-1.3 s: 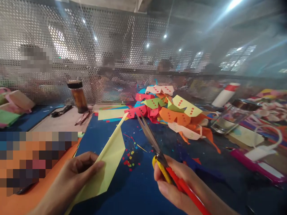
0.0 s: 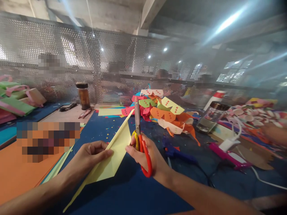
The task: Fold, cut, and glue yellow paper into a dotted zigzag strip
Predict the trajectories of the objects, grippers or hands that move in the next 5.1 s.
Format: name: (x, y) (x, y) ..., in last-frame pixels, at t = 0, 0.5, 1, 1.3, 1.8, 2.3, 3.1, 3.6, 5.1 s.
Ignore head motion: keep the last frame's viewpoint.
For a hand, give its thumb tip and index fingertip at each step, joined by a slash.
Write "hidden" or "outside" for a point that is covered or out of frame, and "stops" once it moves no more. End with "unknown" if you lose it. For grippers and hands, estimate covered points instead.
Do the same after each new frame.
folded yellow paper: (112, 153) (112, 153) (102, 139) (96, 134) (100, 135) (102, 140) stops
scissors with red and yellow handles: (140, 137) (140, 138) (137, 146) (138, 150) (137, 154) (134, 158) stops
left hand: (118, 152)/(111, 155) (118, 157)/(111, 152) (105, 141)/(100, 140) (100, 134)/(94, 135) (101, 136)/(96, 136) (104, 140)/(99, 140) (105, 141)/(100, 140) (105, 141)/(100, 139) (104, 140)/(98, 137)
right hand: (125, 148)/(133, 146) (126, 146)/(133, 144) (128, 158)/(137, 155) (130, 160)/(144, 160) (131, 160)/(145, 162) (126, 167)/(142, 166) (127, 168)/(142, 167) (127, 168)/(142, 167) (127, 166)/(142, 166)

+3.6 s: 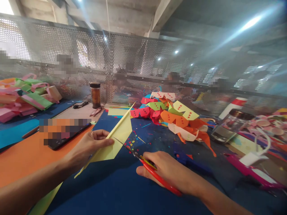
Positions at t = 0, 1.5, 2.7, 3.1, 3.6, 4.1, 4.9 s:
folded yellow paper: (114, 139) (113, 139) (120, 154) (116, 145) (117, 149) (128, 165) (129, 172)
scissors with red and yellow handles: (144, 161) (143, 162) (145, 130) (115, 113) (117, 117) stops
left hand: (117, 141)/(112, 139) (116, 139)/(110, 136) (119, 155)/(115, 150) (116, 146)/(112, 142) (118, 150)/(114, 145) (128, 164)/(125, 157) (124, 172)/(126, 166)
right hand: (138, 171)/(154, 172) (137, 168)/(153, 171) (139, 133)/(144, 132) (117, 117)/(119, 113) (140, 115)/(141, 114) (140, 178)/(138, 172) (136, 178)/(137, 179)

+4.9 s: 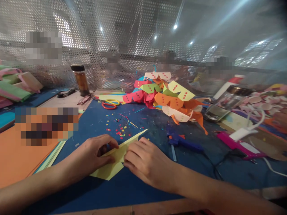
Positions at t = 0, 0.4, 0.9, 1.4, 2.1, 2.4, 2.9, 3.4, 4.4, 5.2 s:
left hand: (114, 157)/(116, 151) (113, 151)/(118, 151) (111, 149)/(115, 156) (115, 151)/(117, 158) (116, 151)/(116, 156) (117, 150)/(116, 155) stops
right hand: (125, 162)/(128, 163) (125, 161)/(127, 161) (125, 159)/(125, 161) (127, 157)/(129, 160) (130, 156)/(130, 159) (128, 154)/(131, 158) (129, 154)/(130, 158) (129, 155)/(130, 158) (131, 159)/(125, 162) (134, 159)/(128, 162)

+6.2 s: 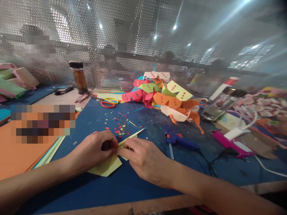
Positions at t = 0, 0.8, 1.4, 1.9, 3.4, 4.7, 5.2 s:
folded yellow paper: (115, 155) (117, 152) (115, 154) (116, 153) (117, 157) (123, 156) (123, 154)
left hand: (112, 147)/(115, 150) (111, 148)/(115, 152) (114, 147)/(115, 149) (112, 147)/(115, 150) (115, 147)/(118, 151) (118, 163)/(119, 162) (117, 160)/(115, 168)
right hand: (129, 155)/(119, 156) (135, 155)/(127, 159) (129, 155)/(119, 155) (134, 158)/(127, 162) (128, 146)/(128, 148) (135, 148)/(133, 151) (132, 149)/(128, 153)

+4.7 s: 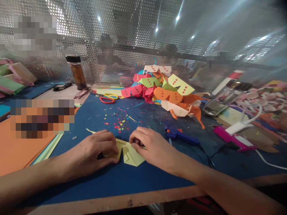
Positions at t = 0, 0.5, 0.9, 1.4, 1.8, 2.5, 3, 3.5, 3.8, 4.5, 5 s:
folded yellow paper: (123, 150) (123, 149) (122, 149) (122, 149) (122, 150) (120, 149) (118, 148) stops
left hand: (117, 157)/(118, 157) (116, 154)/(115, 162) (111, 151)/(114, 157) (110, 151)/(112, 156) (109, 152)/(112, 156) (113, 152)/(118, 156) (112, 153)/(118, 158) (109, 162)/(115, 165) (108, 168)/(118, 169) (106, 173)/(116, 164) (106, 173)/(116, 165)
right hand: (135, 143)/(133, 145) (131, 144)/(127, 147) (125, 143)/(122, 147) (123, 146)/(122, 147) (122, 147)/(123, 146) (124, 146)/(123, 146) (123, 150)/(122, 145) (125, 146)/(122, 144) (121, 150)/(122, 145) (125, 146)/(122, 145) (124, 147)/(122, 145)

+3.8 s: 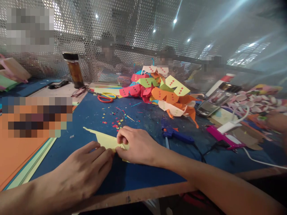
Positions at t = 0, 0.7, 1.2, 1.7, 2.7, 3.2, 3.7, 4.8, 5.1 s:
left hand: (107, 166)/(117, 167) (105, 170)/(115, 162) (105, 170)/(114, 163) (108, 166)/(114, 171) (107, 155)/(120, 153) (106, 155)/(120, 152) (107, 156)/(118, 154) (108, 170)/(119, 171) (107, 160)/(114, 165)
right hand: (119, 148)/(121, 144) (123, 144)/(120, 143) (122, 145)/(121, 143) (124, 144)/(120, 143) (126, 142)/(120, 143) (126, 142)/(120, 143) (124, 142)/(120, 143) (124, 143)/(121, 142) (126, 143)/(129, 142)

